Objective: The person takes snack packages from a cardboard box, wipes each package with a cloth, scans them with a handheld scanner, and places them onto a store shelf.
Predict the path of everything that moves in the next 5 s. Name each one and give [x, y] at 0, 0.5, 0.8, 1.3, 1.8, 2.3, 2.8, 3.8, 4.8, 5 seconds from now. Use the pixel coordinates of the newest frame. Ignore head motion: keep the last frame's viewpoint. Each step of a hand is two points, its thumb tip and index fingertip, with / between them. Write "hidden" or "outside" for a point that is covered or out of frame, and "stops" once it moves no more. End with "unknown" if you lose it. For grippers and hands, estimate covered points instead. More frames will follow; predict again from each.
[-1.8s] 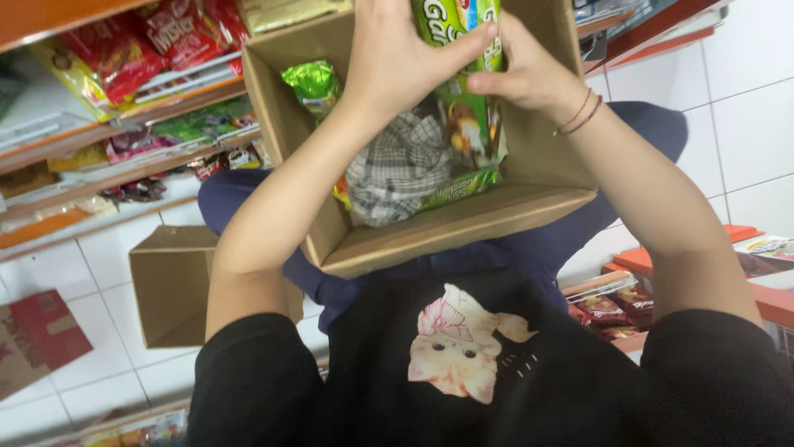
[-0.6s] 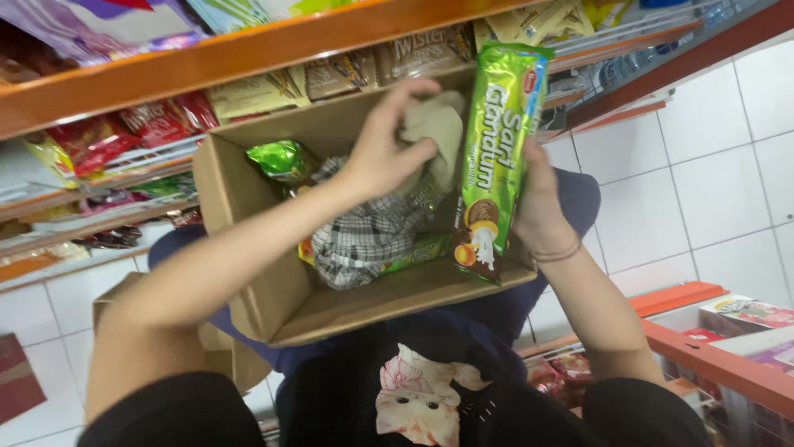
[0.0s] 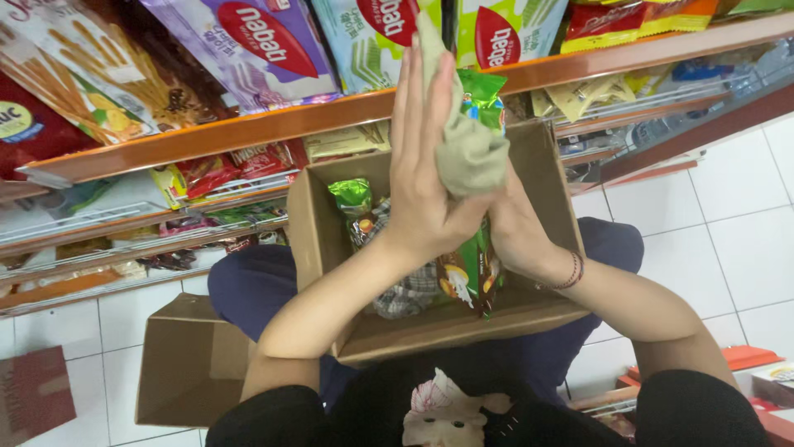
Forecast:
green and brown Sari Gandum biscuit pack: [478, 205] [457, 207] [655, 101] [597, 131] [500, 108] [411, 148] [449, 190] [499, 191] [468, 137] [448, 191]
pale green cloth: [462, 143] [441, 133] [488, 223] [459, 227] [469, 237] [455, 263] [304, 153] [435, 206] stops
black and white plaid cloth: [399, 283] [399, 283] [399, 283] [399, 283] [399, 283] [399, 283] [399, 283] [392, 260] [430, 236] [359, 166]
left hand: [500, 189]/[447, 93] [485, 213]/[467, 117] [477, 292]/[517, 226] [467, 294]/[465, 162] [490, 275]/[506, 201] [472, 258]/[505, 221] [351, 169]/[329, 134] [398, 284]/[419, 255] [478, 311]/[478, 246] [439, 225]/[384, 165]
right hand: [475, 179]/[477, 125] [447, 180]/[452, 114] [689, 135]/[617, 85] [632, 139]/[566, 103] [523, 166]/[468, 156] [460, 204]/[424, 186] [503, 209]/[442, 191] [529, 204]/[487, 194] [494, 210]/[457, 185] [466, 229]/[442, 199]

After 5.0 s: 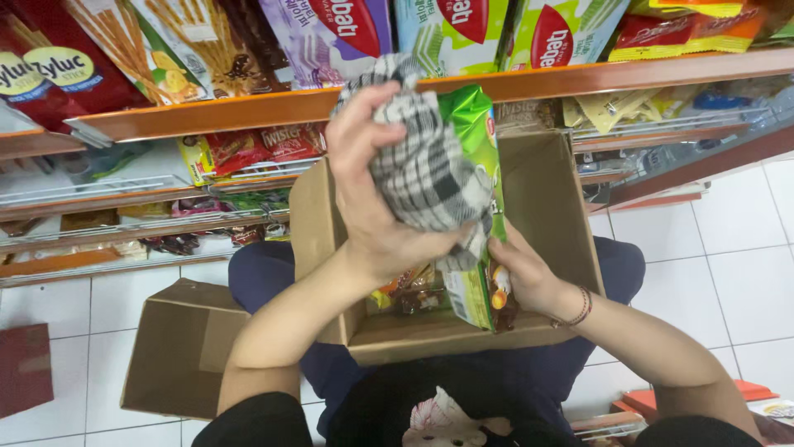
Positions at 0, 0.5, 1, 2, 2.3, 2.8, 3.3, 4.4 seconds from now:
green and brown Sari Gandum biscuit pack: [481, 199] [486, 272] [643, 135] [527, 133] [526, 129] [484, 269] [588, 212] [548, 212]
black and white plaid cloth: [419, 161] [438, 122] [473, 276] [511, 246] [539, 249] [451, 140] [421, 294] [467, 280]
black handheld barcode scanner: [450, 211] [450, 211] [450, 211] [450, 211] [450, 211] [450, 211] [450, 211] [428, 204]
left hand: [491, 229]/[448, 163] [504, 227]/[499, 168] [488, 315]/[507, 300] [521, 276]/[555, 284] [522, 281]/[556, 268] [460, 145]/[442, 92] [447, 308]/[437, 279] [437, 224]/[450, 200]
right hand: [498, 237]/[473, 206] [503, 236]/[473, 223] [617, 230]/[547, 171] [555, 224]/[504, 188] [537, 211]/[498, 195] [538, 285]/[492, 261] [636, 258]/[551, 232] [592, 256]/[557, 192]

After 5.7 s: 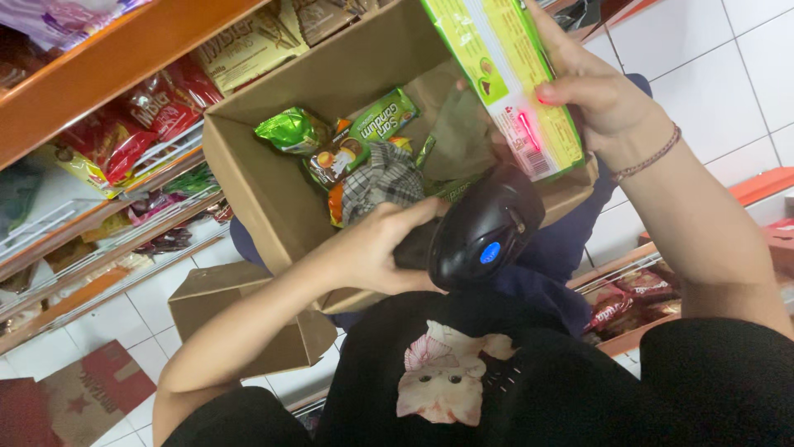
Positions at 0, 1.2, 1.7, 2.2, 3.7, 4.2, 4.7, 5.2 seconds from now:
green and brown Sari Gandum biscuit pack: [502, 68] [547, 32] outside hidden hidden hidden hidden hidden
black handheld barcode scanner: [478, 230] [391, 151] stops
left hand: [444, 290]/[456, 220] [556, 174]/[523, 57] outside unknown
right hand: [539, 96]/outside [539, 176]/[559, 66] outside outside outside outside outside outside

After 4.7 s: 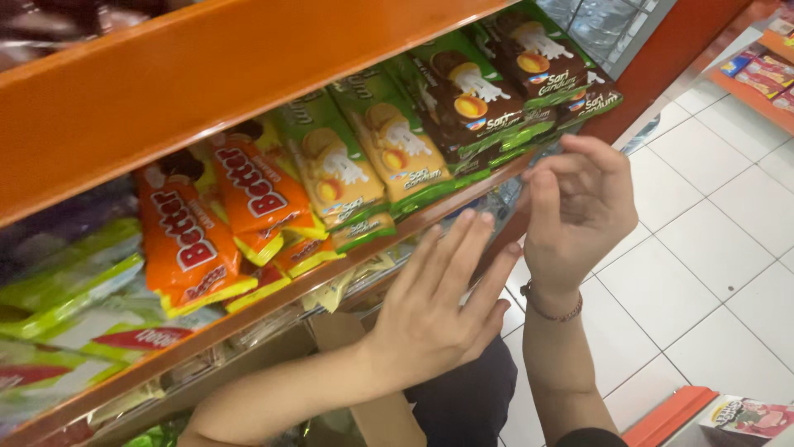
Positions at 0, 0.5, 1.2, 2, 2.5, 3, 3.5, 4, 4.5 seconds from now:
green and yellow Sari Gandum biscuit pack: hidden hidden [316, 385] [327, 377] [333, 372] [265, 403] [342, 362] [374, 333] [370, 185]
black handheld barcode scanner: outside outside [244, 416] [249, 400] [249, 399] [265, 391] [280, 382] [280, 382] hidden
left hand: [501, 302]/[510, 243] [356, 408]/[347, 367] [294, 403]/[300, 388] [344, 377]/[338, 357] [323, 400]/[319, 355] [264, 446]/[245, 388] outside/[274, 402] outside/[299, 424] [388, 324]/[356, 254]
right hand: [542, 167]/[566, 148] [365, 341]/[361, 315] [285, 393]/[278, 383] [286, 399]/[279, 389] [287, 390]/[277, 376] outside/[273, 381] [332, 441]/[328, 395] [367, 439]/[372, 357] [422, 287]/[428, 239]

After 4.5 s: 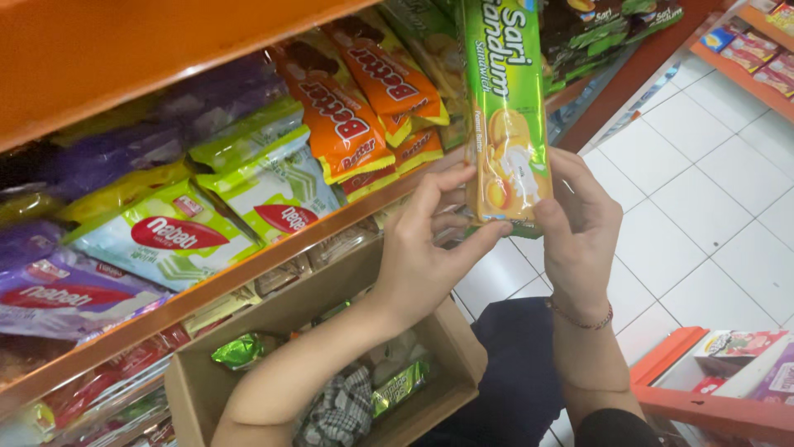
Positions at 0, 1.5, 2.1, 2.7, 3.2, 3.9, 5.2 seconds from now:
green and yellow Sari Gandum biscuit pack: [506, 93] [486, 51] [483, 69] hidden hidden hidden hidden
green and brown Sari Gandum biscuit pack: hidden hidden hidden [318, 306] [327, 308] [244, 382] [353, 293]
black handheld barcode scanner: hidden hidden hidden [315, 342] [315, 344] [258, 406] [258, 406]
left hand: [504, 231]/[475, 168] [516, 192]/[462, 108] [442, 316]/[433, 243] [327, 345]/[321, 330] [303, 361]/[313, 313] outside/[212, 368] [416, 296]/[414, 280]
right hand: [536, 197]/[534, 159] [509, 107]/[539, 83] [466, 177]/[484, 155] [354, 313]/[347, 295] [360, 320]/[345, 299] [316, 290]/[336, 315] [359, 329]/[400, 256]

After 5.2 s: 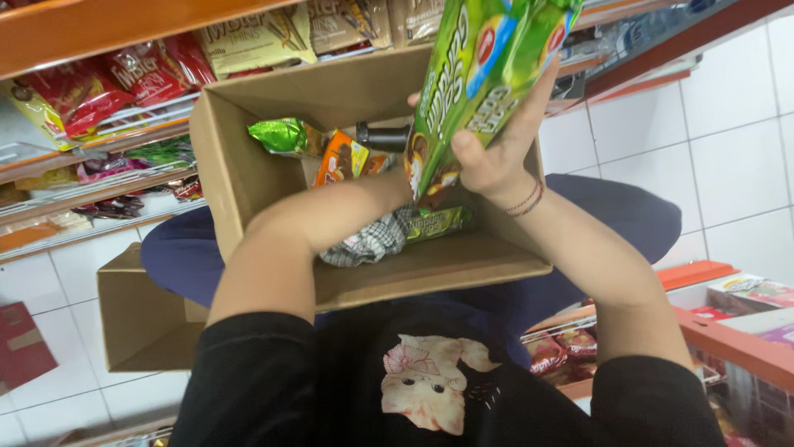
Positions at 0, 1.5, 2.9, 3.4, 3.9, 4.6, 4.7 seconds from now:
green and brown Sari Gandum biscuit pack: [478, 81] [452, 72] [528, 85] [464, 47] [501, 22] [500, 58] [525, 86]
pale green cloth: hidden [462, 49] [421, 163] [384, 70] [447, 177] [458, 166] [461, 207]
left hand: [491, 148]/[495, 130] [474, 170]/[495, 88] [409, 207]/[444, 126] [459, 171]/[454, 77] [454, 251]/[490, 201] [444, 233]/[488, 210] [418, 240]/[471, 242]
right hand: [459, 137]/[555, 53] [447, 132]/[454, 62] [607, 70]/[514, 25] [474, 129]/[435, 68] [535, 75]/[450, 76] [543, 95]/[481, 72] [580, 79]/[505, 73]

